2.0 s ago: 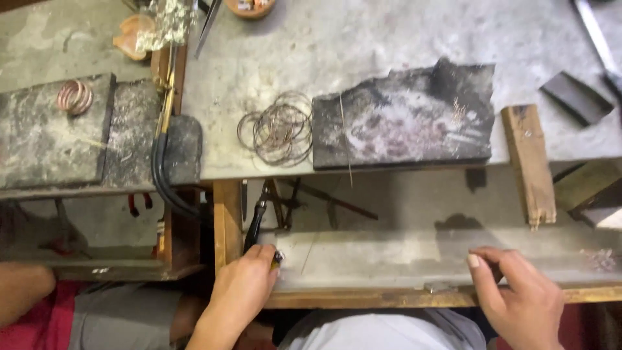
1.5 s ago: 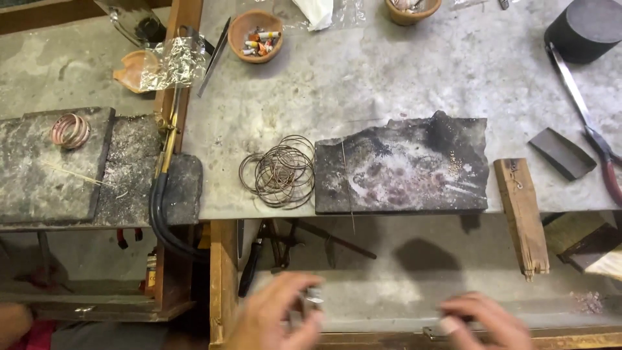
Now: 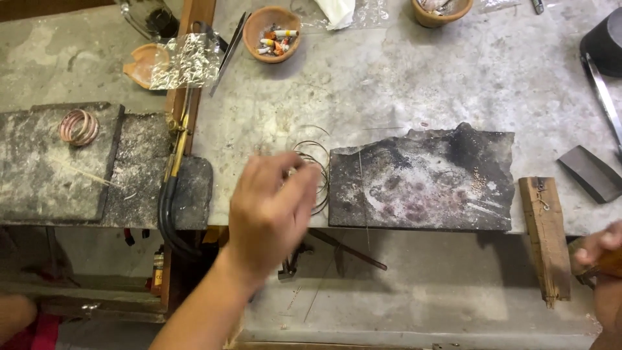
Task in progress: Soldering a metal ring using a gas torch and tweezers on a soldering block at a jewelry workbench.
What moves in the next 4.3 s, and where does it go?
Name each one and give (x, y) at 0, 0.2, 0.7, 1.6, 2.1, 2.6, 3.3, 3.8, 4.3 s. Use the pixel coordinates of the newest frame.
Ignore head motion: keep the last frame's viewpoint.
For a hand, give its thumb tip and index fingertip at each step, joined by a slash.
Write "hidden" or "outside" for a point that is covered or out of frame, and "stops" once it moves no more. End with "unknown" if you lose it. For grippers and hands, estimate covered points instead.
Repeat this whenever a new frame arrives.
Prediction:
yellow lighter: (608, 262) (552, 266) (514, 295) (548, 335) outside outside (449, 318) (456, 207) (410, 267)
thin wire ring: hidden hidden (454, 268) (429, 207) stops
brass gas torch: (184, 122) (184, 122) (184, 122) (184, 122) (181, 112) (106, 101) (287, 155) (346, 200) (318, 187)
left hand: (317, 178)/(316, 170) (405, 262)/(409, 253) (441, 260)/(455, 248) (383, 193)/(376, 181) (187, 155)/(169, 143) (133, 162)/(126, 148) (236, 266)/(225, 224) (276, 278)/(266, 246) (259, 264)/(256, 236)
right hand: outside/(609, 250) (506, 269)/(511, 247) (462, 279)/(467, 266) (496, 326)/(495, 306) (483, 327)/(488, 322) (495, 330)/(496, 330) (461, 300)/(419, 285) (455, 182)/(433, 220) (431, 239)/(389, 258)

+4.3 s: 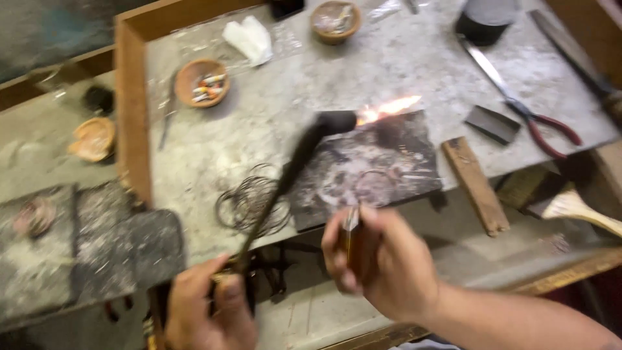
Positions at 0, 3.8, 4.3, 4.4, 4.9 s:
yellow lighter: (354, 238) hidden (552, 110) stops
brass gas torch: (272, 199) (242, 167) stops
bunch of thin solder wires: hidden hidden (396, 153) (401, 133) (407, 103)
left hand: (229, 278)/(223, 256) (209, 171)/(207, 159) (358, 120)/(359, 115) (374, 111)/(375, 107) (386, 91)/(372, 77)
right hand: (369, 212)/(342, 239) (539, 182)/(528, 179) (533, 201)/(521, 200) (534, 203)/(521, 200) (541, 205)/(528, 207)

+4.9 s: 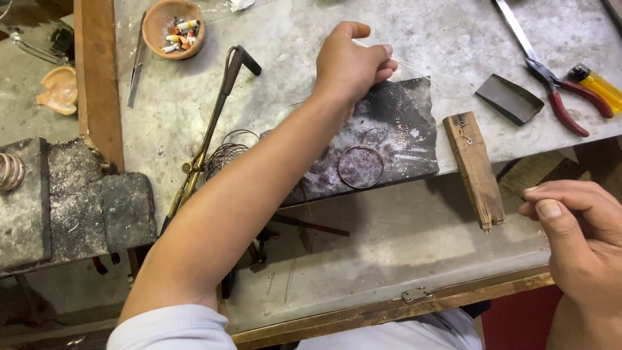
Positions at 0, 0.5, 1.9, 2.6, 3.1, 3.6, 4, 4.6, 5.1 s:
yellow lighter: (597, 87) (597, 87) hidden (323, 232) (290, 178) (468, 155) (597, 69) (606, 79) (606, 79)
brass gas torch: (208, 136) (208, 136) (214, 125) (186, 181) (226, 207) (183, 186) (187, 153) (179, 159) (186, 166)
long steel tweezers: (518, 31) (518, 31) (518, 31) (518, 31) (518, 31) (518, 31) (518, 31) (492, 16) (567, 77)
bunch of thin solder wires: (408, 66) (422, 72) (421, 66) stops
left hand: (385, 49)/(371, 31) (397, 25)/(394, 24) (197, 169)/(188, 155) (185, 255)/(168, 238) (183, 283)/(173, 256) (164, 273)/(157, 250) (169, 222)/(165, 215) (170, 216)/(164, 217) (172, 221)/(167, 216)
right hand: (547, 199)/(532, 199) (540, 201)/(531, 202) (614, 109)/(588, 97) (343, 189)/(297, 221) (287, 174)/(272, 204) (490, 174)/(472, 149) (593, 66)/(604, 59) (509, 31)/(517, 25) outside/(585, 68)

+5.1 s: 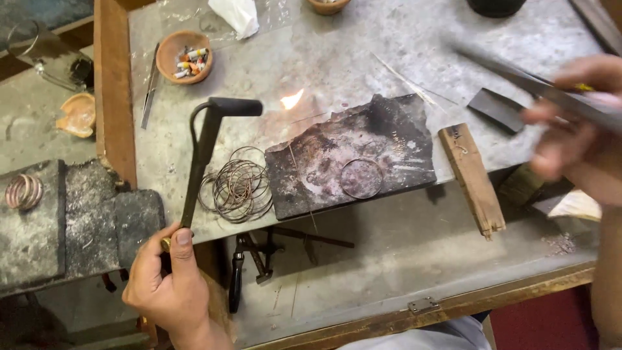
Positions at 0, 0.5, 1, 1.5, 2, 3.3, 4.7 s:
brass gas torch: (194, 180) (192, 183) (190, 186) (188, 187) (187, 184) (256, 190) (253, 192)
long steel tweezers: (539, 87) (542, 121) (543, 147) (504, 43) (517, 65) (467, 165) (472, 210)
single thin solder wire: hidden hidden hidden hidden hidden (349, 136) (410, 164)
left hand: (181, 230)/(176, 227) (176, 239)/(169, 233) (173, 240)/(174, 231) (173, 240)/(173, 234) (175, 238)/(173, 232) (209, 233)/(207, 228) (197, 238)/(198, 231)

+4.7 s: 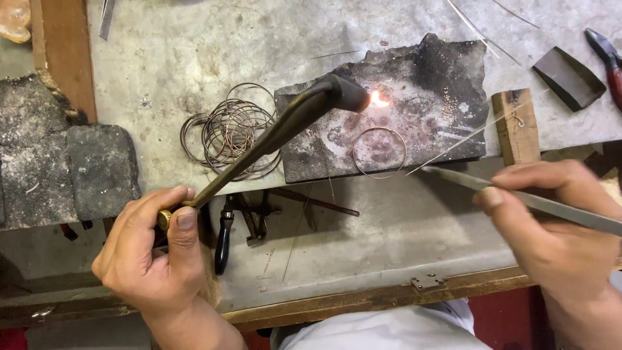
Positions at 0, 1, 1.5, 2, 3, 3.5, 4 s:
thin wire ring: (379, 153) (379, 153) (379, 153) (402, 105) (385, 134) (362, 140) (373, 149)
brass gas torch: (260, 149) (184, 124) (179, 120) (178, 118) (169, 116) (182, 118) (225, 135)
long steel tweezers: (530, 201) (553, 91) (510, 118) (497, 172) (484, 82) (514, 131) (512, 140)
single thin solder wire: (471, 136) (501, 62) (411, 65) stops
left hand: (184, 206)/(183, 194) (143, 210)/(147, 195) (136, 207)/(143, 191) (135, 207)/(141, 193) (128, 212)/(137, 195) (133, 209)/(141, 197) (159, 206)/(160, 195)
right hand: (489, 186)/(507, 181) (559, 87)/(565, 76) (476, 125)/(482, 106) (466, 159)/(468, 163) (416, 123)/(407, 107) (441, 131)/(448, 121) (448, 133)/(449, 120)

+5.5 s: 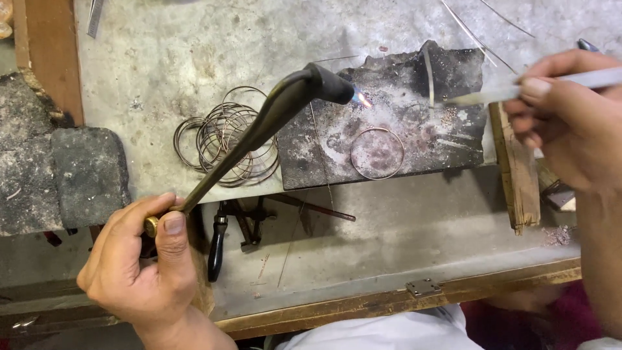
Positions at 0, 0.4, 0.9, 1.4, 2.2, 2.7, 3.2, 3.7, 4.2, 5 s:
brass gas torch: (248, 143) (256, 145) (293, 161) (298, 156) (305, 158) (299, 158) (295, 156) (307, 164) (307, 161) (302, 168)
long steel tweezers: (539, 87) (531, 216) (532, 216) (513, 195) (505, 191) (502, 190) (498, 188) stops
single thin solder wire: (430, 73) (434, 140) (466, 121) (505, 97) (488, 101) (496, 101) (490, 98) (488, 98) (487, 100) (481, 99)
left hand: (169, 210)/(169, 198) (181, 207)/(178, 196) (211, 206)/(205, 194) (219, 203)/(212, 190) (224, 200)/(217, 188) (220, 201)/(213, 190) (215, 203)/(207, 191) (219, 204)/(212, 191) (222, 202)/(215, 189) (212, 204)/(203, 192)
right hand: (526, 88)/(525, 86) (487, 202)/(492, 198) (502, 197)/(520, 193) (486, 171)/(503, 171) (483, 171)/(503, 172) (480, 172)/(499, 173) (477, 170)/(496, 172) stops

